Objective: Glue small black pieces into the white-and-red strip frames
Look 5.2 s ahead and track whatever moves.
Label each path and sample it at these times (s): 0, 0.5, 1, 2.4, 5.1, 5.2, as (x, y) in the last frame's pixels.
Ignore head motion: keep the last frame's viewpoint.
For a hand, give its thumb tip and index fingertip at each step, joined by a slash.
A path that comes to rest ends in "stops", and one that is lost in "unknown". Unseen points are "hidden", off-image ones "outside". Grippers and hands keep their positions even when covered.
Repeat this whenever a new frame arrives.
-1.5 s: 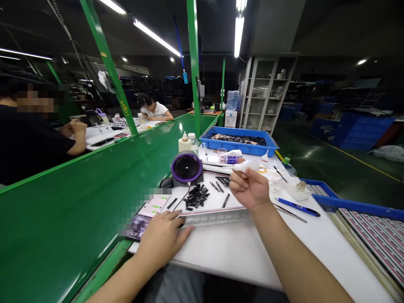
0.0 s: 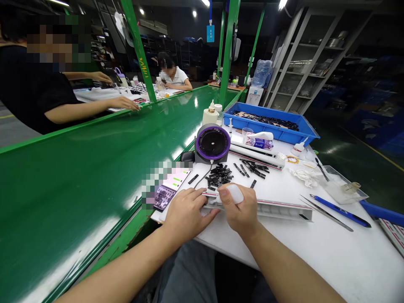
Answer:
white-and-red strip frame: (260, 208) (261, 208) (259, 206) (250, 206) (248, 202) (248, 202)
small white glue bottle: (235, 194) (235, 194) (235, 193) (317, 169) (289, 176) (289, 176)
thin applicator stick: hidden hidden hidden hidden (363, 179) (347, 184)
right hand: (221, 189)/(217, 198) (221, 189)/(218, 197) (222, 188)/(219, 199) (319, 169)/(317, 163) outside/(400, 183) (378, 180)/(370, 186)

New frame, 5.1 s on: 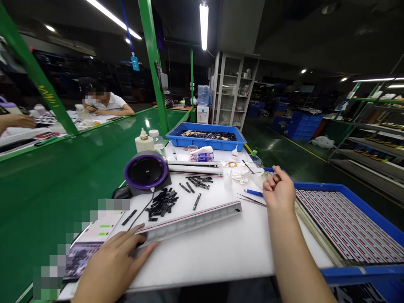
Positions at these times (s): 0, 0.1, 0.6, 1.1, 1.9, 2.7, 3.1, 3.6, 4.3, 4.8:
white-and-red strip frame: (193, 222) (189, 224) (180, 239) (174, 238) (180, 234) (186, 227) (190, 221) (185, 224) (183, 221) (184, 220)
thin applicator stick: (260, 173) (247, 180) (145, 247) (138, 248) (143, 245) (272, 174) (264, 167) hidden hidden hidden
left hand: (154, 244)/(146, 240) (155, 243)/(145, 241) (154, 246)/(144, 248) (152, 246)/(144, 248) (152, 244)/(144, 246) (151, 248)/(146, 243) (153, 246)/(145, 242) (152, 244)/(143, 247) stops
right hand: (276, 164)/(276, 169) (258, 173)/(258, 177) (157, 233)/(159, 237) (148, 238)/(149, 245) (152, 233)/(153, 241) (284, 161)/(282, 165) (273, 164)/(275, 166) (226, 216)/(220, 201) (225, 213)/(219, 203) (226, 212)/(220, 201)

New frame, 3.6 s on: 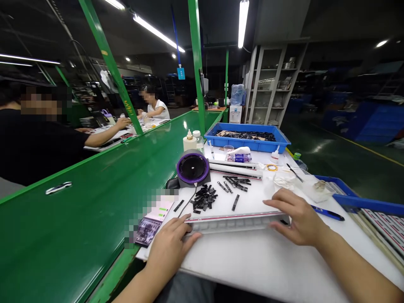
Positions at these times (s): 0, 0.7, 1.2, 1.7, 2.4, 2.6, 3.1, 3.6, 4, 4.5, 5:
white-and-red strip frame: (235, 222) (231, 218) (232, 217) (231, 218) (254, 160) (273, 163) (288, 221) (292, 228) stops
black plastic strip: (235, 202) (235, 202) (235, 202) (235, 202) (235, 202) (235, 202) (235, 202) (235, 202) (242, 200) (285, 199) (308, 203)
left hand: (199, 232)/(191, 232) (197, 232)/(190, 232) (198, 230)/(190, 232) (198, 230)/(189, 232) (222, 203)/(202, 176) (278, 189)/(255, 173) (247, 223)/(255, 219) (237, 195)/(234, 198) (240, 203)/(239, 203) (289, 205)/(280, 205) (307, 206)/(313, 209)
right hand: (272, 222)/(264, 205) (269, 218)/(261, 206) (270, 218)/(262, 204) (272, 220)/(263, 203) (282, 200)/(272, 189) (279, 208)/(268, 194) (325, 185)/(309, 178) (277, 203)/(269, 206) (283, 198)/(278, 204) (294, 192)/(288, 197) (315, 198)/(311, 200)

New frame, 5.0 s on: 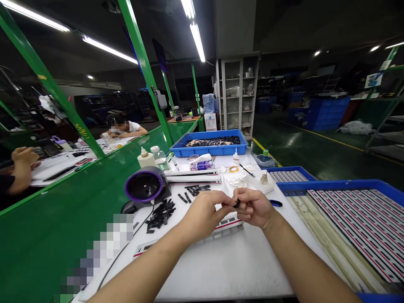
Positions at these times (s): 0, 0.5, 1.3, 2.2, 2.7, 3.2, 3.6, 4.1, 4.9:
white-and-red strip frame: (205, 234) (205, 234) (205, 234) (205, 234) (205, 234) (168, 241) (140, 265) (143, 263) (155, 246)
black plastic strip: (236, 204) (230, 198) (213, 211) (220, 204) (159, 212) hidden hidden hidden hidden
small black piece: hidden hidden hidden (226, 202) (225, 195) (227, 207) (205, 227) hidden hidden
left hand: (231, 207)/(237, 209) (233, 200)/(232, 204) (209, 211)/(204, 212) (221, 204)/(214, 201) (163, 213)/(166, 212) (206, 229)/(204, 213) (188, 240)/(186, 233) (187, 241)/(190, 228) (198, 226)/(206, 227)
right hand: (238, 199)/(239, 201) (236, 195)/(235, 200) (226, 201)/(222, 201) (229, 200)/(231, 206) (229, 196)/(226, 198) (228, 204)/(228, 207) (210, 225)/(209, 232) (211, 234)/(210, 236) (222, 192)/(220, 186)

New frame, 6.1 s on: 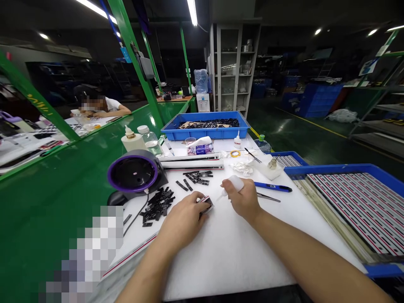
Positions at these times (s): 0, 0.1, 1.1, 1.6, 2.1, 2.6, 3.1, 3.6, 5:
white-and-red strip frame: (151, 242) (152, 242) (155, 239) (156, 238) (156, 238) (152, 234) (156, 239) (160, 232) (157, 237)
small white glue bottle: (235, 183) (234, 183) (232, 183) (234, 183) (237, 181) (252, 165) (228, 179) stops
right hand: (223, 181)/(223, 191) (222, 180)/(221, 191) (220, 181)/(220, 193) (221, 180)/(222, 191) (223, 177)/(223, 187) (249, 160)/(246, 155) (226, 182)/(225, 176) (277, 148)/(280, 146) (293, 139)/(297, 150)

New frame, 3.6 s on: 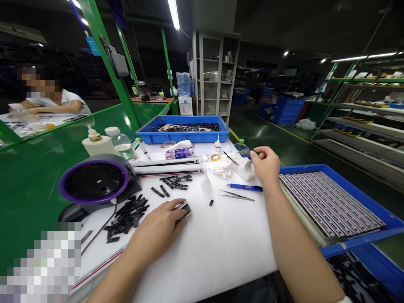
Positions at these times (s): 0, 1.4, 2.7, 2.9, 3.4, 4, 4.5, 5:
white-and-red strip frame: (129, 248) (124, 255) (129, 254) (129, 253) (128, 253) (123, 255) (124, 253) (119, 256)
thin applicator stick: (254, 157) (254, 157) (193, 201) (193, 201) (193, 202) (240, 164) (253, 160) hidden
right hand: (251, 153)/(253, 151) (262, 145)/(266, 154) (192, 192)/(199, 195) (192, 192)/(199, 195) (193, 192)/(199, 194) (252, 150)/(252, 158) (255, 151)/(257, 157) (213, 204)/(211, 199)

